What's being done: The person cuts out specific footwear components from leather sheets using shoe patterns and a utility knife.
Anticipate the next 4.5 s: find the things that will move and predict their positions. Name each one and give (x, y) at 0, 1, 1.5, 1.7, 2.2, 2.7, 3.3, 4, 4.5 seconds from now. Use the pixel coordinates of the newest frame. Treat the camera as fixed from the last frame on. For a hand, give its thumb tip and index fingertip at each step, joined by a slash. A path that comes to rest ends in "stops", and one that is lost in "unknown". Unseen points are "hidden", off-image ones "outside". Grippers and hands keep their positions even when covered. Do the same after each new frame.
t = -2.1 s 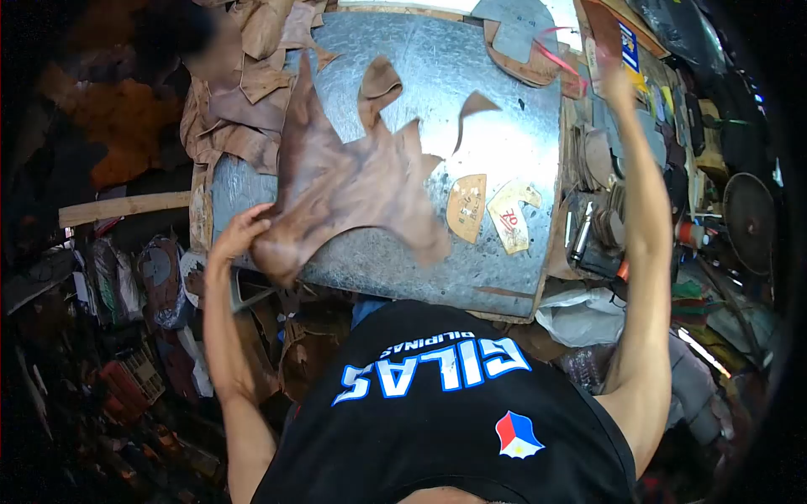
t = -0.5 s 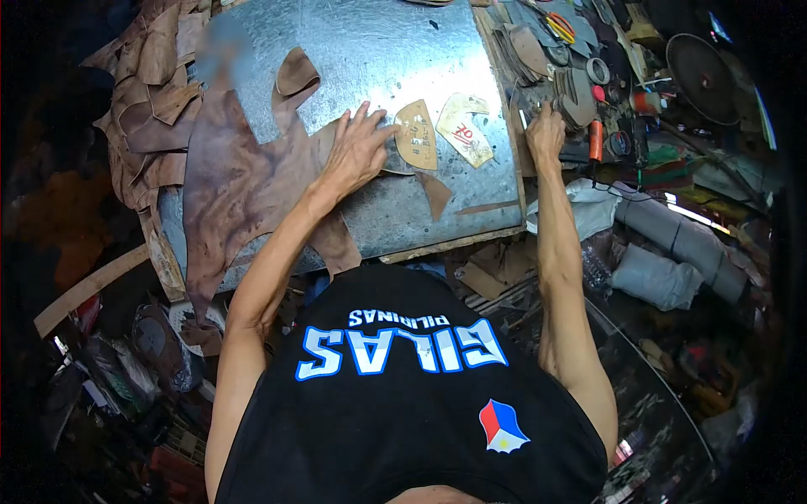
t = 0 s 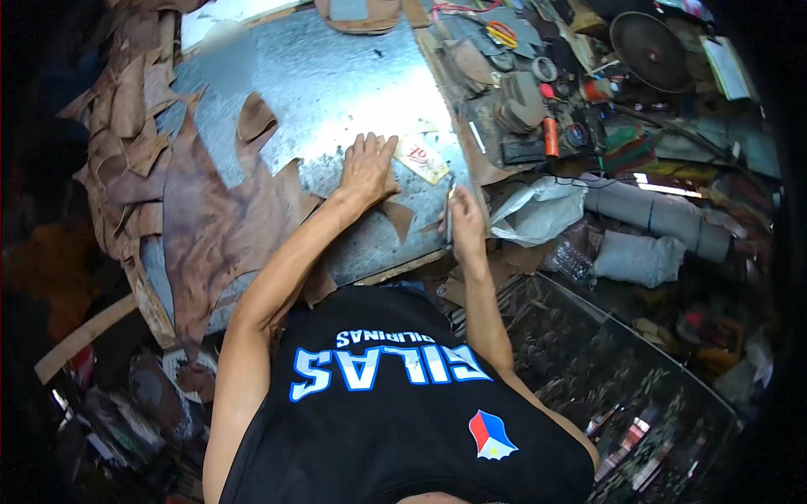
tan cardboard shoe pattern: (270, 224) (144, 330) (151, 324) (147, 321) (147, 321) (147, 321) (145, 316) (146, 338) (184, 372)
utility knife: (449, 214) (441, 211) (442, 211) (439, 210) (431, 219) (427, 222) (436, 212) hidden hidden
left hand: (398, 186)/(392, 139) (150, 356)/(148, 349) (151, 348)/(145, 342) (163, 326)/(142, 330) (163, 317)/(143, 317) (216, 305)/(194, 295) (170, 319)/(140, 319) (154, 348)/(150, 340) (194, 381)/(187, 376)
right hand: (452, 196)/(453, 185) (426, 207)/(435, 209) (424, 210)/(438, 200) (426, 209)/(438, 201) (417, 214)/(430, 214) (409, 220)/(423, 213) (412, 215)/(432, 196) (416, 213)/(428, 204) (421, 204)/(435, 192)

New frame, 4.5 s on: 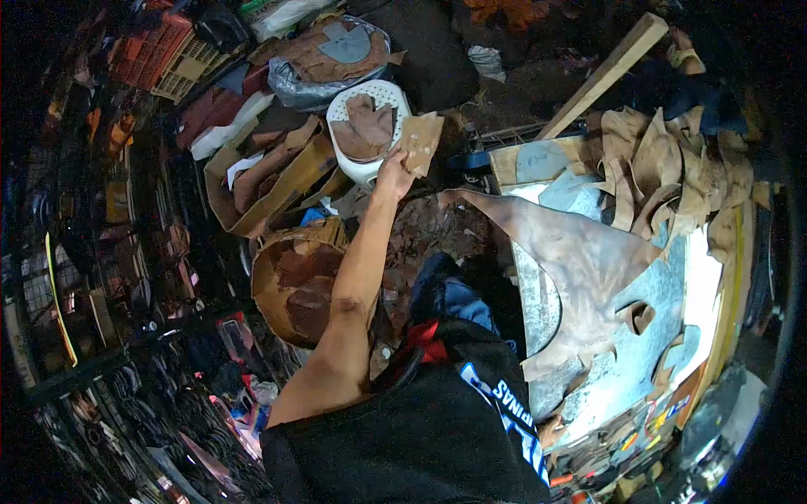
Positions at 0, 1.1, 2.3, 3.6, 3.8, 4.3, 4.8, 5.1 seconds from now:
irregular brown leather sheet: (580, 262) (580, 262) (580, 262) (567, 323) (570, 326) (571, 347) (599, 367) (599, 367)
utility knife: hidden (555, 422) (602, 352) (558, 439) (546, 430) (537, 446) (552, 420) (550, 411)
thin leather offcut strip: (569, 399) (569, 399) (569, 399) (559, 417) (552, 409) (539, 418) (555, 411) (555, 411)
left hand: (405, 150)/(406, 136) (408, 88)/(414, 92) (609, 333)/(609, 336) (597, 323)/(618, 307) (593, 325)/(616, 311) (584, 336)/(609, 321) (563, 397)/(571, 401) (560, 395)/(573, 396)
right hand: (559, 416)/(559, 420) (559, 416)/(558, 417) (598, 357)/(602, 353) (561, 433)/(558, 437) (550, 431)/(549, 436) (538, 447)/(537, 453) (546, 424)/(555, 420) (547, 413)/(554, 411)

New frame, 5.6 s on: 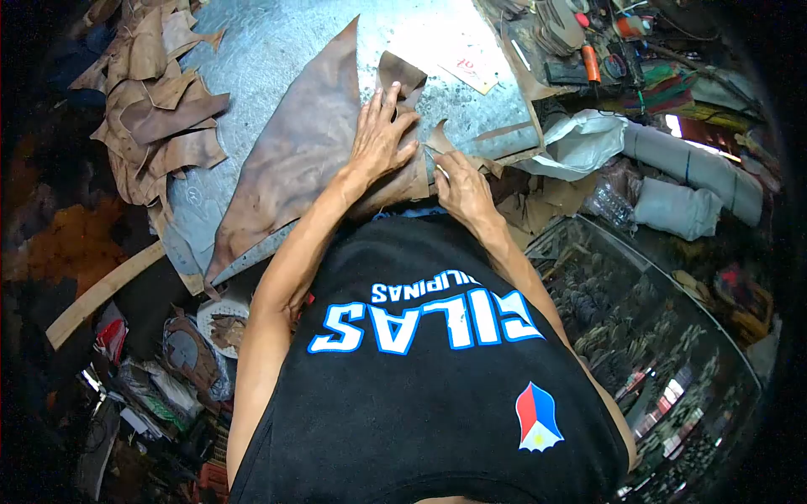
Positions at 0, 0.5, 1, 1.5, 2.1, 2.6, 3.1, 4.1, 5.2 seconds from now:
irregular brown leather sheet: (315, 154) (315, 154) (315, 154) (316, 148) (147, 57) (153, 93) stops
utility knife: (439, 168) (463, 148) (659, 156) (504, 119) (498, 127) (500, 126) (493, 75) outside hidden
left hand: (413, 141)/(415, 115) (415, 118)/(409, 92) (302, 149)/(279, 120) (274, 141)/(273, 130) unknown
right hand: (440, 174)/(439, 159) (466, 163)/(473, 142) (648, 145)/(651, 145) (504, 104)/(504, 110) (495, 103)/(496, 106) (494, 102)/(497, 107) (498, 40)/(492, 55) unknown

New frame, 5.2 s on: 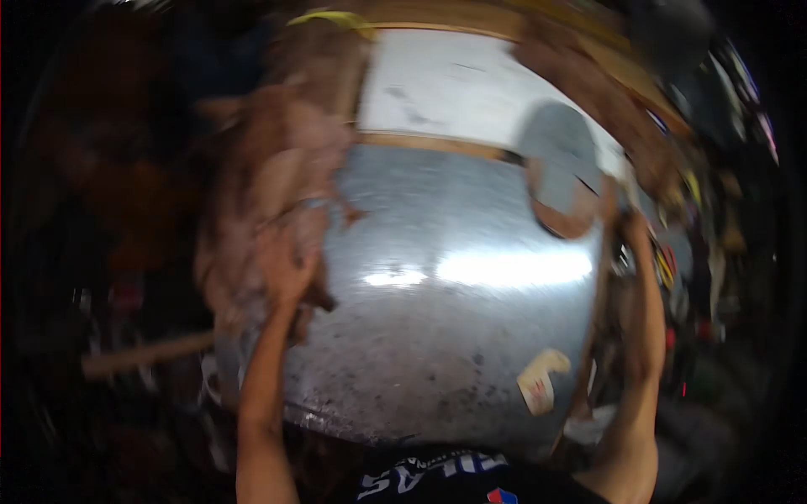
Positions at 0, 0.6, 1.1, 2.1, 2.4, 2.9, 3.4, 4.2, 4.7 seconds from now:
large brown leather hide: (322, 63) (324, 40) (336, 34) (359, 387) (358, 397) (335, 398) (357, 403) (358, 416) (358, 416)
yellow plastic tie: (330, 19) (330, 19) (324, 3) (355, 375) (354, 357) (333, 343) (359, 348) (373, 357) (375, 336)
left hand: (311, 251)/(285, 227) (308, 249)/(283, 225) (309, 250)/(284, 226) (320, 258)/(291, 226) (341, 400)/(325, 357) (293, 380)/(305, 368) (380, 386)/(338, 325) (394, 384)/(352, 326) (367, 354)/(362, 340)
right hand: (616, 209)/(620, 215) (320, 74)/(330, 78) (363, 8)/(351, 19) (310, 467)/(329, 467) (295, 477)/(314, 449) (304, 491)/(301, 444) (373, 360)/(359, 340) (354, 359)/(354, 329) (376, 372)/(378, 361)

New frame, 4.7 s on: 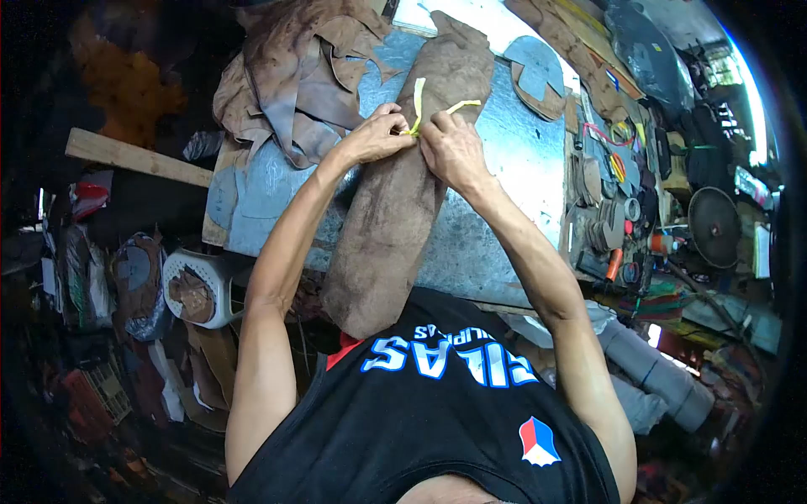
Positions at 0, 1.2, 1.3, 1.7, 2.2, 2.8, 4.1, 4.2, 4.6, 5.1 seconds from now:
large brown leather hide: (406, 176) (406, 176) (406, 176) (406, 176) (406, 176) (414, 181) (420, 174) (420, 174) (423, 175) (424, 152)
yellow plastic tie: (416, 126) (417, 142) (405, 143) (423, 138) (425, 143) (416, 158) (367, 124) (364, 121) (399, 154) (399, 154)
left hand: (410, 137)/(402, 132) (434, 112)/(411, 140) (423, 112)/(408, 144) (407, 135)/(404, 122) (436, 166)/(417, 115) (439, 169)/(422, 119) (262, 11)/(272, 18) (261, 20)/(243, 33) (432, 199)/(417, 132) (422, 173)/(398, 110)
right hand: (425, 140)/(428, 129) (430, 155)/(439, 157) (421, 153)/(429, 155) (456, 125)/(455, 136) (437, 140)/(442, 165) (435, 203)/(457, 217) (508, 259)/(512, 260) (493, 248)/(488, 244) (461, 178)/(443, 173) (446, 168)/(435, 161)

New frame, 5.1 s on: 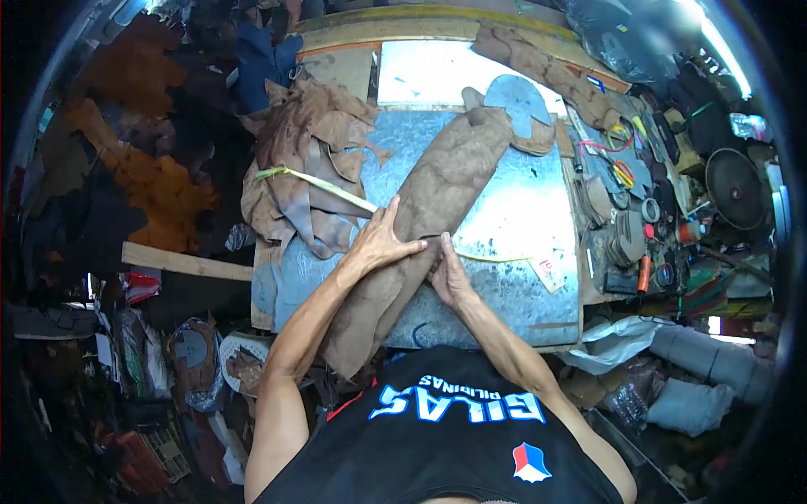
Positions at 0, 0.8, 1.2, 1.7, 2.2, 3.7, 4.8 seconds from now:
large brown leather hide: (422, 227) (417, 84) (377, 110) (384, 101) (408, 85) (404, 86) (418, 93)
left hand: (422, 248)/(391, 195) (337, 27)/(346, 33) (307, 112)/(306, 109) (344, 143)/(328, 127) (345, 144)/(330, 126) (313, 96)/(310, 99) (337, 151)/(324, 135)
right hand: (443, 237)/(436, 230) (458, 30)/(446, 44) (446, 94)/(457, 64) (449, 106)/(439, 90) (574, 108)/(572, 84) (545, 95)/(548, 97) (475, 72)/(502, 57)

